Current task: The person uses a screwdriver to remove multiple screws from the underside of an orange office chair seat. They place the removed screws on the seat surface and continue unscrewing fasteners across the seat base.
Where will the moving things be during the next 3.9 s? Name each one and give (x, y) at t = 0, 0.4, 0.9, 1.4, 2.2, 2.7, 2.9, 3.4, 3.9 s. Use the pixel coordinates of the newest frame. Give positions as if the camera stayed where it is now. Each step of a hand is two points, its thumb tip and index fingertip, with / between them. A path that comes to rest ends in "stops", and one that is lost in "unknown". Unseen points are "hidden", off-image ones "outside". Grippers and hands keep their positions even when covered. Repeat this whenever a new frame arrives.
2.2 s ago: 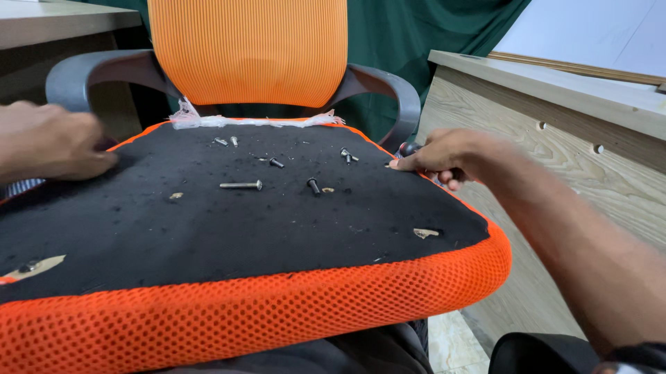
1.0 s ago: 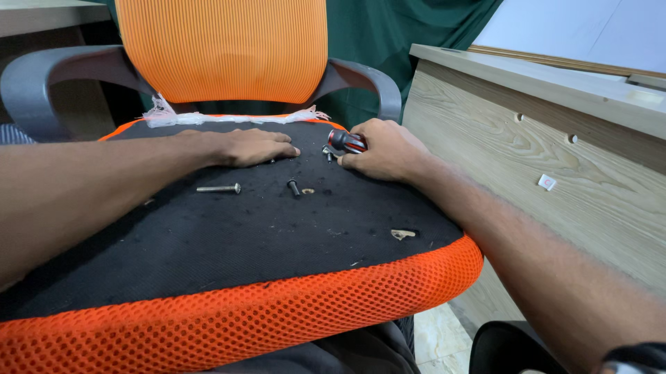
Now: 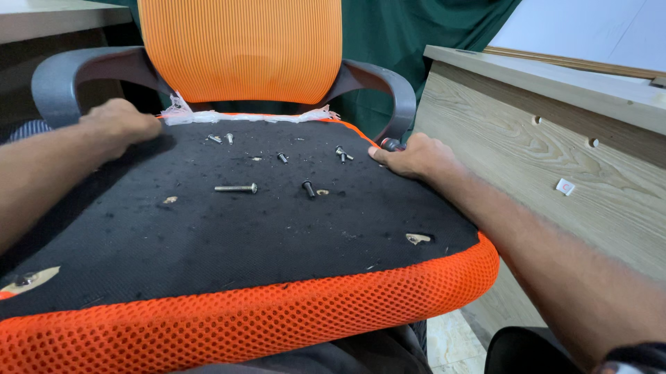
orange chair seat with black underside: (250, 215) (246, 218) (252, 221) (264, 217) stops
red and black screwdriver: (393, 146) (400, 142) (451, 154) (370, 76) (349, 73) (346, 88) (337, 90) (330, 88) (322, 84)
left hand: (155, 124)/(132, 132) (135, 135)/(105, 147) (121, 129)/(71, 139) (277, 107)/(266, 104) (301, 150)/(304, 145) (295, 151)/(296, 151) (290, 149)/(294, 147) (293, 150)/(300, 148) (292, 149)/(291, 148)
right hand: (370, 154)/(413, 157) (381, 154)/(412, 162) (389, 157)/(418, 170) (352, 55)/(363, 71) (340, 79)/(341, 95) (330, 90)/(338, 91) (321, 101)/(333, 94) (307, 119)/(312, 123) (301, 117)/(311, 121)

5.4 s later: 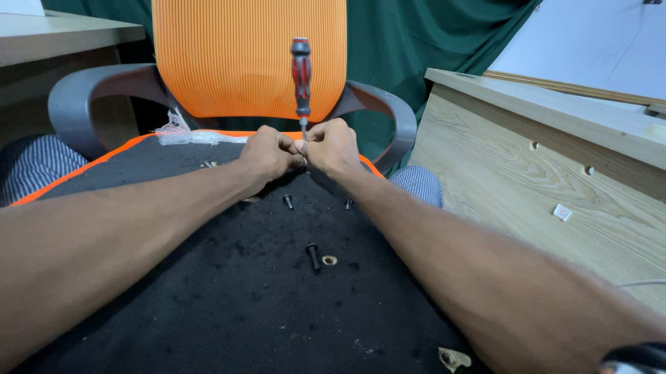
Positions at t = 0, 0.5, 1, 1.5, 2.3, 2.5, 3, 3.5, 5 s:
red and black screwdriver: (303, 104) (322, 105) (323, 103) (306, 102) (321, 101) (311, 102) (320, 101) (311, 101) (312, 99)
left hand: (303, 163)/(299, 162) (309, 170)/(305, 162) (309, 166)/(306, 161) (304, 143)/(305, 146) (308, 142)/(312, 140) (303, 146)/(301, 145) (306, 148)/(309, 140) (303, 147)/(302, 141) (306, 152)/(307, 150)
right hand: (301, 147)/(309, 147) (311, 102)/(326, 105) (317, 101)/(319, 104) (298, 116)/(310, 110) (312, 110)/(321, 111) (302, 110)/(314, 111) (321, 106)/(322, 108) (300, 112)/(322, 113) (302, 108)/(318, 110)

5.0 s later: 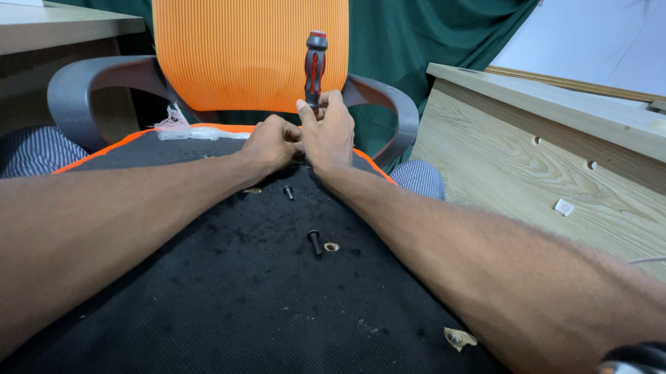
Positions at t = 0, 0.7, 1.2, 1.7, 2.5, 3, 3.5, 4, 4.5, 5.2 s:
red and black screwdriver: (312, 93) (319, 95) (317, 94) (316, 93) (319, 96) (299, 92) (304, 94) (319, 93) (282, 93) (269, 110)
short dark metal screw: (208, 159) (208, 159) (208, 159) (208, 159) (208, 159) (208, 159) (208, 159) (208, 159) (208, 159) (203, 146)
left hand: (306, 147)/(307, 146) (306, 149)/(308, 142) (304, 148)/(305, 144) (305, 148)/(307, 141) (309, 147)/(297, 144) (300, 142)/(290, 135) (300, 153)/(293, 144) (305, 157)/(299, 149) (215, 151)/(172, 153) (207, 140)/(198, 148)
right hand: (302, 103)/(318, 105) (306, 100)/(324, 106) (305, 101)/(316, 111) (302, 101)/(315, 116) (303, 99)/(324, 96) (294, 105)/(303, 104) (297, 103)/(311, 109) (312, 96)/(312, 101) (283, 102)/(288, 93) (270, 114)/(275, 109)

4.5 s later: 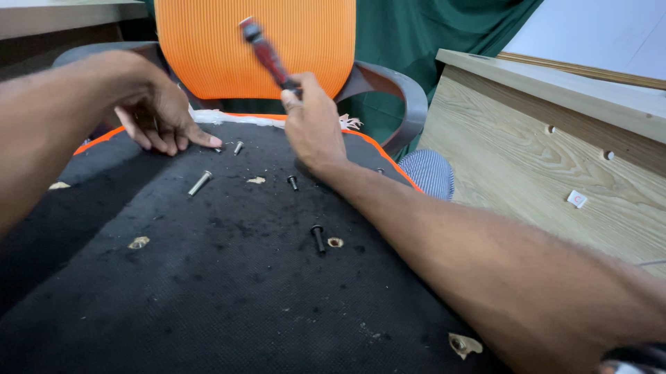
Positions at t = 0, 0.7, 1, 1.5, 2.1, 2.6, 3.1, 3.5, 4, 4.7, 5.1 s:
orange chair seat with black underside: (265, 249) (265, 249) (265, 249) (265, 249) (265, 249) (265, 249) (264, 243) (264, 242) (267, 229) (259, 227) (260, 229)
red and black screwdriver: (285, 81) (272, 99) (267, 101) (263, 102) (310, 97) (374, 128) (391, 144) (391, 140) (397, 128) (371, 119) (383, 140)
short dark metal screw: (216, 149) (205, 135) (210, 119) (208, 124) (210, 122) hidden hidden hidden hidden hidden hidden
left hand: (217, 142)/(174, 143) (209, 131)/(201, 139) (206, 125)/(208, 120) (209, 128)/(216, 123) (209, 124)/(215, 129) (193, 128)/(198, 126) (149, 128)/(137, 128) (121, 122)/(101, 135) (139, 105)/(123, 117) (208, 111)/(208, 130) (137, 131)/(133, 133)
right hand: (286, 90)/(291, 81) (273, 103)/(278, 97) (271, 106)/(276, 101) (270, 108)/(272, 105) (301, 106)/(325, 101) (389, 143)/(389, 153) (396, 162)/(405, 173) (392, 159)/(403, 168) (398, 144)/(410, 146) (376, 139)/(383, 150) (392, 149)/(398, 160)

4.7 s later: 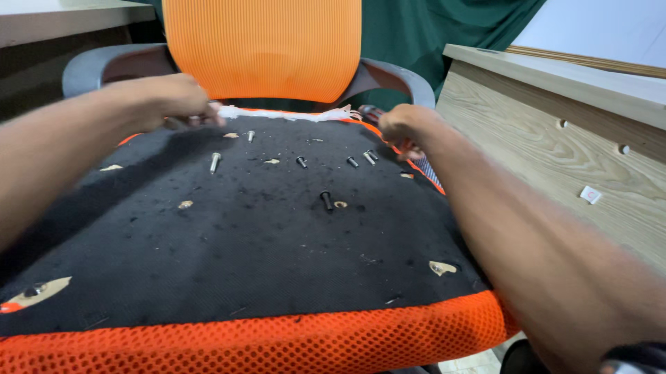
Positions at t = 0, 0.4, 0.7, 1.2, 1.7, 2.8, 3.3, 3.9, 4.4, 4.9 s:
red and black screwdriver: (377, 116) (389, 136) (396, 147) (397, 125) (389, 100) (328, 109) (324, 113) (361, 98) (379, 94) (364, 108)
long black bolt: (327, 201) (327, 201) (327, 201) (327, 201) (327, 201) (327, 201) (327, 201) (327, 201) (327, 201) (312, 188)
short black screw: (302, 162) (302, 162) (302, 162) (302, 162) (302, 162) (302, 162) (302, 162) (305, 166) (315, 156) (311, 167)
short dark metal screw: hidden hidden hidden hidden hidden (191, 154) (187, 148) (224, 169) (285, 166) hidden
left hand: (222, 110)/(222, 128) (156, 130)/(152, 133) (155, 138)/(148, 141) (158, 126)/(158, 129) (150, 111)/(153, 124) (201, 169)/(197, 175) (190, 168)/(190, 158) (221, 178)/(219, 164) (283, 180)/(291, 165) (308, 194)/(312, 182)
right hand: (382, 135)/(388, 146) (397, 145)/(403, 156) (409, 155)/(414, 164) (400, 148)/(414, 150) (376, 103)/(385, 101) (302, 96)/(306, 121) (307, 110)/(311, 115) (352, 87)/(357, 99) (378, 75)/(376, 86) (361, 92)/(362, 110)

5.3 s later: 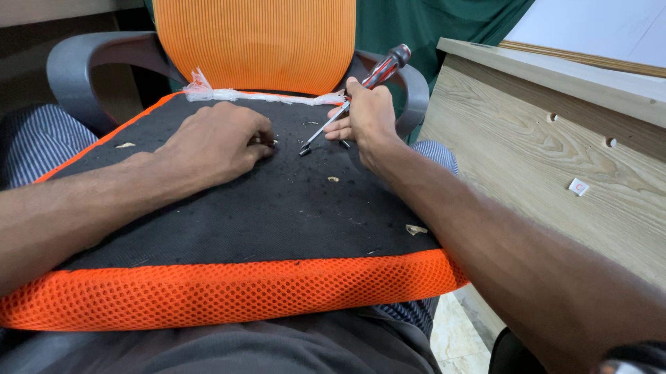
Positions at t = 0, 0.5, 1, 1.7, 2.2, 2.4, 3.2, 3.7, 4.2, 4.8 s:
red and black screwdriver: (357, 95) (359, 94) (356, 95) (352, 96) (348, 92) (357, 90) (365, 93) (390, 104) (413, 110) (407, 111)
short black screw: (305, 152) (306, 152) (302, 153) (294, 149) (288, 138) (286, 138) (313, 147) (332, 153) (334, 153) (325, 151)
left hand: (267, 152)/(263, 146) (291, 154)/(276, 149) (244, 146)/(252, 131) (249, 128)/(243, 126) (291, 147)/(299, 151) (290, 147)/(293, 152) (311, 159)/(316, 155) (333, 171)/(337, 164) (335, 171)/(330, 168) (328, 169)/(334, 150)
right hand: (353, 77)/(346, 98) (354, 78)/(352, 97) (351, 76)/(351, 95) (356, 74)/(352, 87) (356, 69)/(343, 83) (365, 70)/(357, 81) (364, 70)/(364, 81) (389, 79)/(389, 85) (415, 85)/(416, 100) (408, 90)/(410, 101)

